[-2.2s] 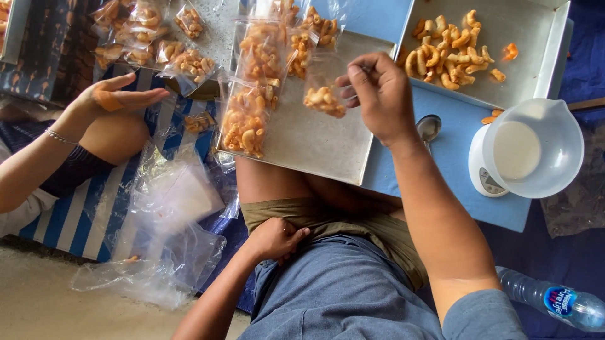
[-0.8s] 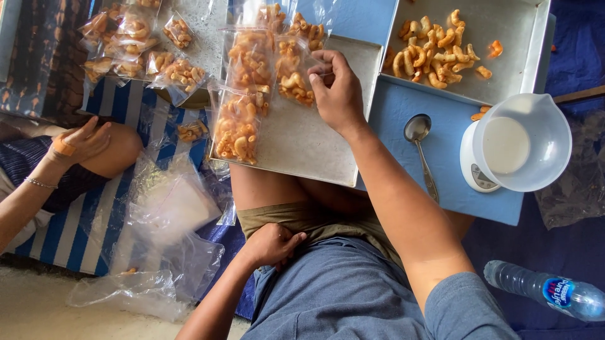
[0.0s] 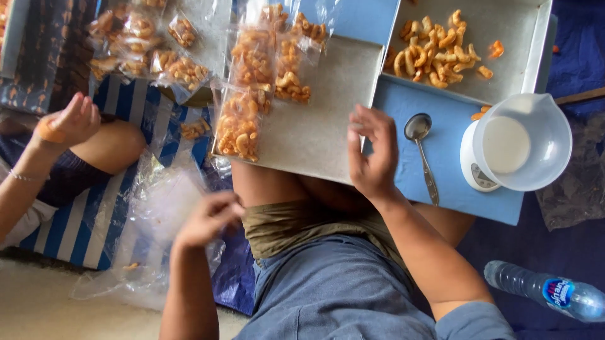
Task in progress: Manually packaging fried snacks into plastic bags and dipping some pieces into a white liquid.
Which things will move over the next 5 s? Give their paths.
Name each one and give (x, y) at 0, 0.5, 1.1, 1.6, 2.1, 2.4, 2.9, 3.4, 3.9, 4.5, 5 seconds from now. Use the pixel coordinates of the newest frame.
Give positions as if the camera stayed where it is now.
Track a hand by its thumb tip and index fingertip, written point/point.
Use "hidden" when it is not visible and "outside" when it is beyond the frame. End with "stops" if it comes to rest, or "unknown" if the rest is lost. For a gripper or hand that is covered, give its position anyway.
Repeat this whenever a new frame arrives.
small clear bag of fried snacks: (188, 73) (188, 73) (184, 27) (480, 98) (515, 122) stops
left hand: (241, 204)/(244, 211) (182, 92)/(172, 85) (180, 44)/(179, 34) (483, 87)/(493, 83) (532, 103)/(531, 92) (490, 116)/(503, 102) (294, 256)/(307, 243) stops
right hand: (353, 132)/(361, 107) (407, 231)/(405, 229) (418, 236)/(415, 229) (418, 236)/(412, 231) (418, 238)/(413, 231) (419, 238)/(414, 232) (414, 233)/(409, 229) (414, 230)/(409, 225) (414, 231)/(409, 226) (412, 227)/(407, 224) (423, 241)/(417, 239)

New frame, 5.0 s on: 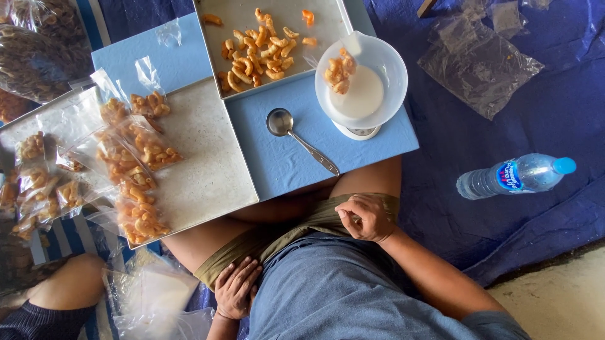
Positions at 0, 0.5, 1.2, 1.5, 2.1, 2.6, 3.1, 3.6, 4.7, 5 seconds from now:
small clear bag of fried snacks: (339, 71) (339, 71) (342, 74) (346, 78) (318, 28) (297, 29) (298, 27) (310, 11) (368, 68) (357, 75)
right hand: (341, 210)/(339, 210) (353, 94)/(357, 70) (337, 97)/(354, 58) (341, 101)/(354, 63) (316, 49)/(322, 29) (301, 32)/(302, 9) (296, 31)/(298, 21) outside (375, 41)/(381, 42) (374, 39)/(382, 55)

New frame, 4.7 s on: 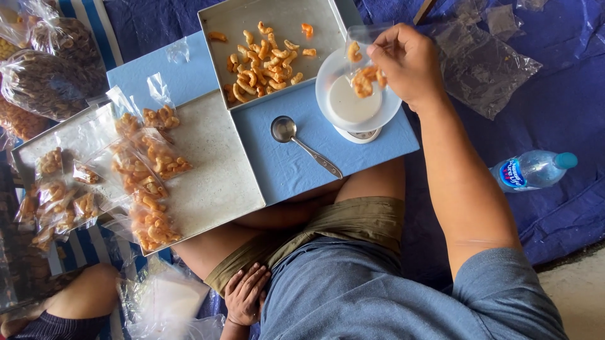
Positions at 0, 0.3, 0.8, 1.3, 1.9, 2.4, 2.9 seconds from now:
small clear bag of fried snacks: (365, 74) (355, 80) (339, 87) (305, 145) (351, 75) (362, 70) (362, 70)
left hand: (262, 292)/(270, 274) (262, 293)/(269, 274) (258, 261)/(266, 257) (274, 155)/(278, 151) (301, 171)/(298, 156) (333, 290)/(308, 214) (289, 330)/(329, 260)
right hand: (371, 48)/(376, 49) (369, 47)/(378, 61) (371, 56)/(372, 61) (335, 106)/(336, 114) (356, 39)/(363, 40) (299, 254)/(289, 194) outside/(264, 275)

